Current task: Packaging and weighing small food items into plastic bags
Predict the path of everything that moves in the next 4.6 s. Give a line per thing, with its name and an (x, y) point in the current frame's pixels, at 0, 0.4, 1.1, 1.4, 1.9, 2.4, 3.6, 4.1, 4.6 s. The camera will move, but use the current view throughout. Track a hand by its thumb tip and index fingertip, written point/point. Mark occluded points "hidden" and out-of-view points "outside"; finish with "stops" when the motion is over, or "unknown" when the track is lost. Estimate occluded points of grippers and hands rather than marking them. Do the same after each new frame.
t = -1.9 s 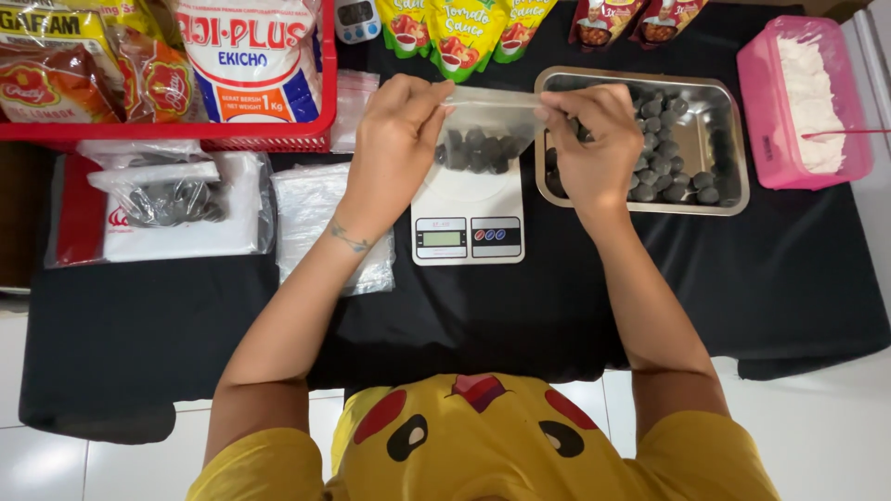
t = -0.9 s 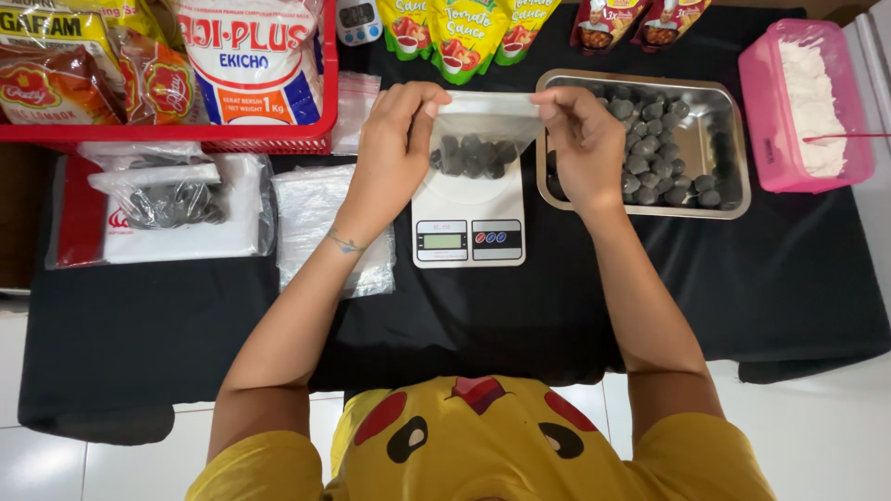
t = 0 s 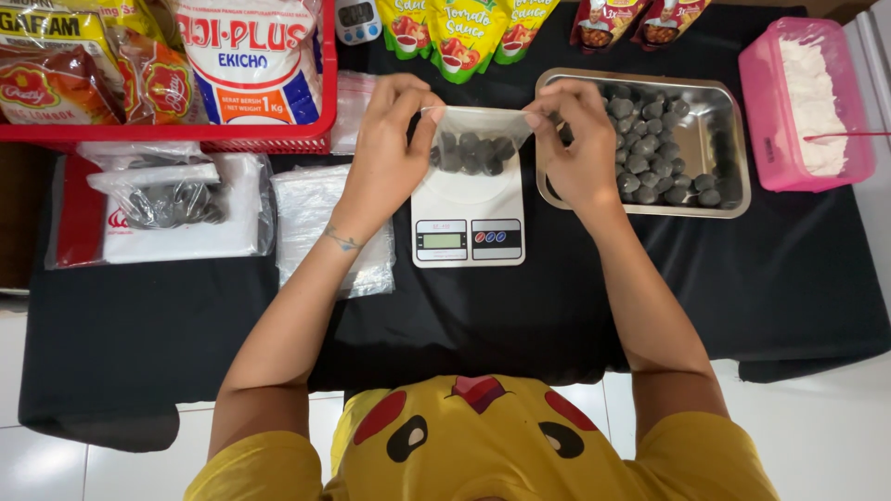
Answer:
left hand: (436, 109)/(439, 108) (433, 107)/(427, 105) (440, 132)/(439, 109) (430, 124)/(441, 101) (438, 116)/(437, 118) (443, 129)/(448, 116) (465, 139)/(460, 114) (470, 152)/(474, 131) (471, 152)/(477, 140)
right hand: (535, 113)/(529, 113) (530, 116)/(536, 103) (529, 117)/(524, 108) (523, 125)/(518, 108) (528, 117)/(523, 122) (520, 120)/(520, 111) (496, 137)/(507, 115) (482, 149)/(486, 126) (486, 143)/(486, 132)

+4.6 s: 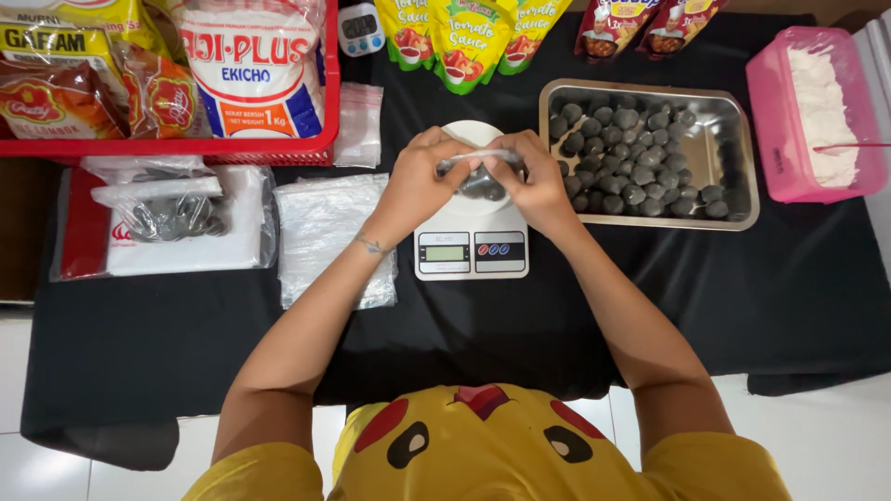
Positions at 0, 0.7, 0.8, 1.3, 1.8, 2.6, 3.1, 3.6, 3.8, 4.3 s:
clear plastic bag of dark food balls: (482, 174) (480, 175) (480, 175) (474, 167) (476, 164) (472, 168) (427, 176) (212, 232) (164, 256) (164, 269)
left hand: (474, 165)/(481, 154) (474, 165)/(481, 153) (474, 165)/(480, 152) (453, 155)/(457, 140) (432, 142)/(441, 125) (441, 153)/(449, 151) (397, 147)/(388, 149) (155, 208)/(159, 208) (101, 235)/(109, 240) (92, 246)/(102, 247)
right hand: (489, 156)/(489, 146) (490, 159)/(490, 149) (489, 159)/(489, 149) (508, 147)/(505, 132) (527, 135)/(515, 135) (507, 153)/(505, 144) (472, 155)/(481, 161) (263, 208)/(270, 203) (210, 234)/(220, 231) (200, 245)/(209, 239)

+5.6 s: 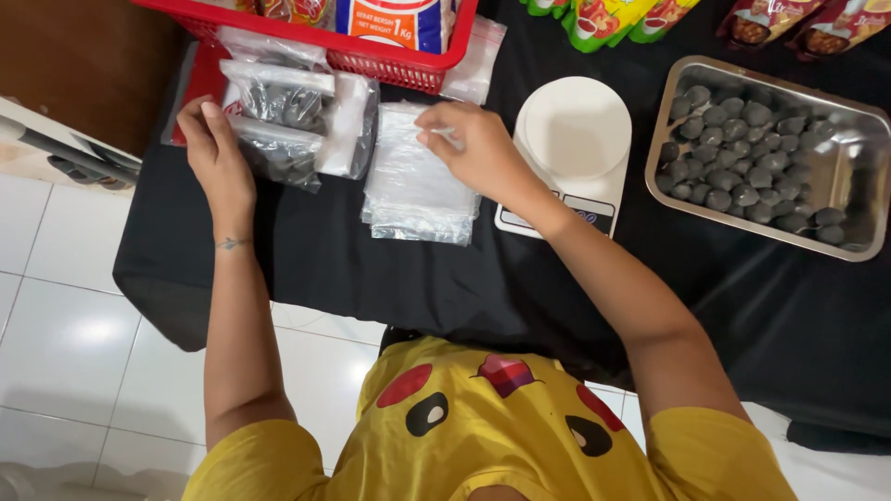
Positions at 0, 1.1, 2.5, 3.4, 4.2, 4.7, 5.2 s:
empty clear plastic bag: (423, 170) (423, 176) (567, 193) (560, 177) (588, 222) (606, 215) (586, 171)
left hand: (205, 103)/(211, 97) (188, 108)/(162, 85) (551, 133)/(551, 137) (545, 134)/(547, 142) (567, 153)/(587, 126) (567, 161)/(563, 162) (538, 81)/(544, 93)
right hand: (422, 132)/(417, 123) (448, 134)/(450, 131) (602, 143)/(603, 144) (617, 144)/(630, 137) (622, 178)/(625, 146) (657, 173)/(651, 155) (640, 160)/(655, 142)

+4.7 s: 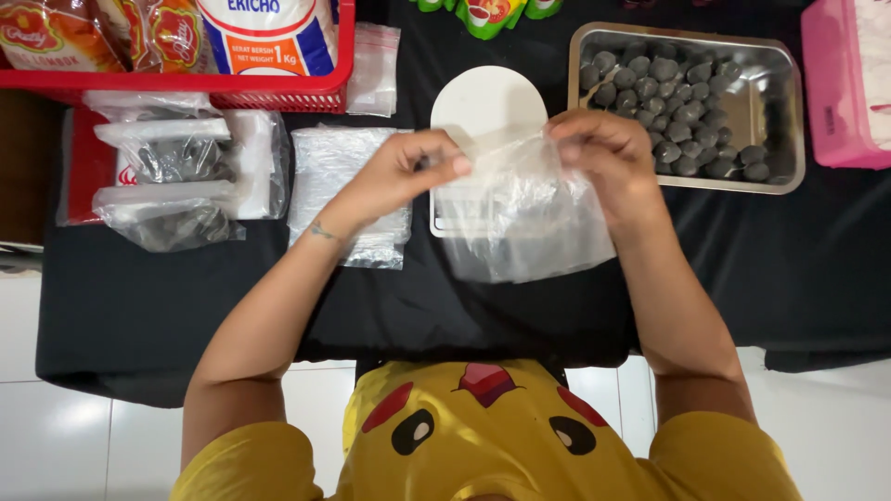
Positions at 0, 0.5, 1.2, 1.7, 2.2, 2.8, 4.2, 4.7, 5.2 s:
empty clear plastic bag: (522, 209) (488, 171) (502, 208) (464, 175) (455, 158) (494, 144) (521, 143) (515, 139) (519, 130)
left hand: (469, 163)/(467, 165) (413, 90)/(428, 99) (465, 114)/(468, 117) (370, 68)/(372, 91) (287, 55)/(305, 75) (356, 107)/(366, 114) (441, 217)/(438, 177) (415, 206)/(441, 175) (420, 176)/(426, 174)
right hand: (565, 155)/(555, 139) (544, 147)/(553, 126) (484, 161)/(467, 168) (572, 134)/(558, 166) (633, 119)/(621, 138) (636, 97)/(634, 106) (661, 91)/(657, 84) (540, 202)/(538, 172) (544, 169)/(541, 156)

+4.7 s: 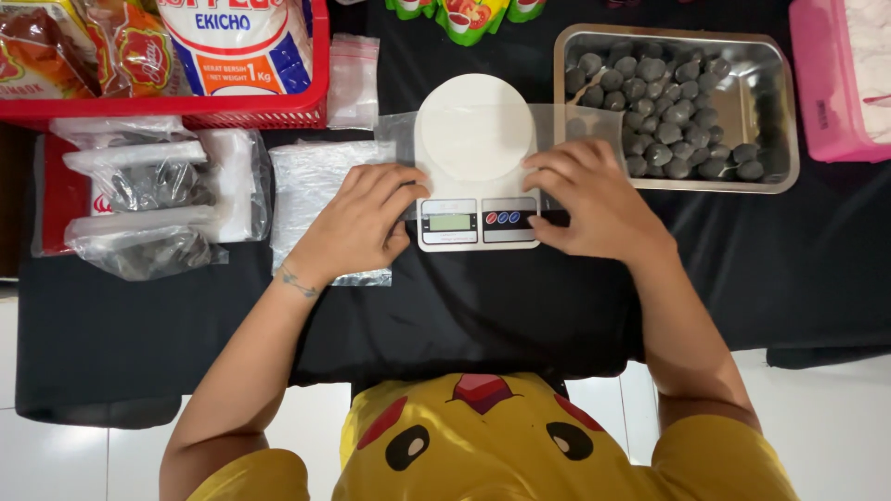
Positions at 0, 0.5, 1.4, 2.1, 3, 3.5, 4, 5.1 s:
empty clear plastic bag: (501, 153) (505, 144) (480, 117) (487, 142) (515, 154) (626, 94) (493, 31) (468, 98)
left hand: (402, 225)/(427, 193) (405, 196)/(412, 193) (333, 156)/(344, 156) (324, 141)/(322, 129) (362, 150)/(357, 123) (394, 100)/(396, 69) (463, 136)/(469, 111) (472, 192)/(481, 144)
right hand: (531, 216)/(526, 186) (532, 182)/(528, 170) (589, 138)/(592, 133) (641, 119)/(652, 110) (694, 95)/(680, 111) outside/(875, 36) outside/(722, 6) (479, 173)/(484, 161)

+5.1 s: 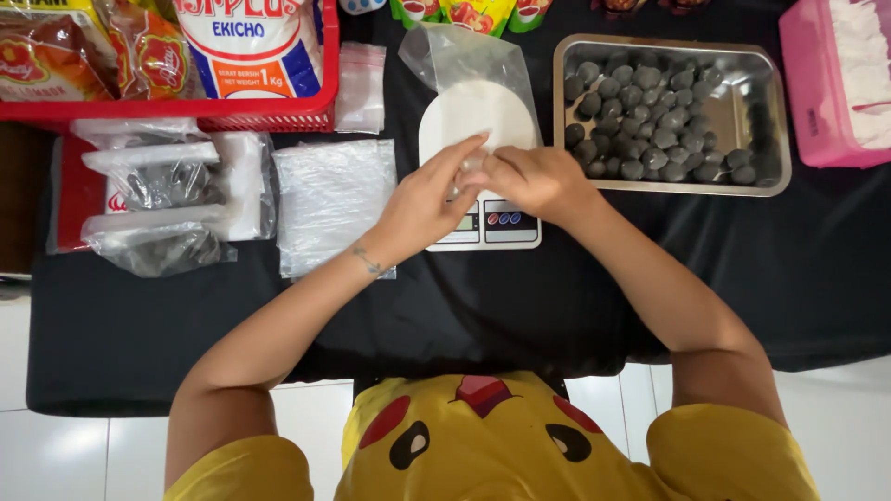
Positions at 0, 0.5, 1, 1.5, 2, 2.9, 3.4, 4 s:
left hand: (476, 188)/(486, 141) (472, 127)/(460, 110) (453, 130)/(456, 125) (463, 147)/(464, 130) (460, 129)/(448, 132) (460, 116)/(457, 125) (452, 116)/(455, 91) (448, 111)/(430, 99)
right hand: (483, 169)/(488, 158) (508, 119)/(506, 113) (503, 132)/(498, 132) (526, 126)/(513, 127) (532, 121)/(530, 116) (536, 101)/(543, 80) (542, 112)/(546, 95) (503, 132)/(535, 117)

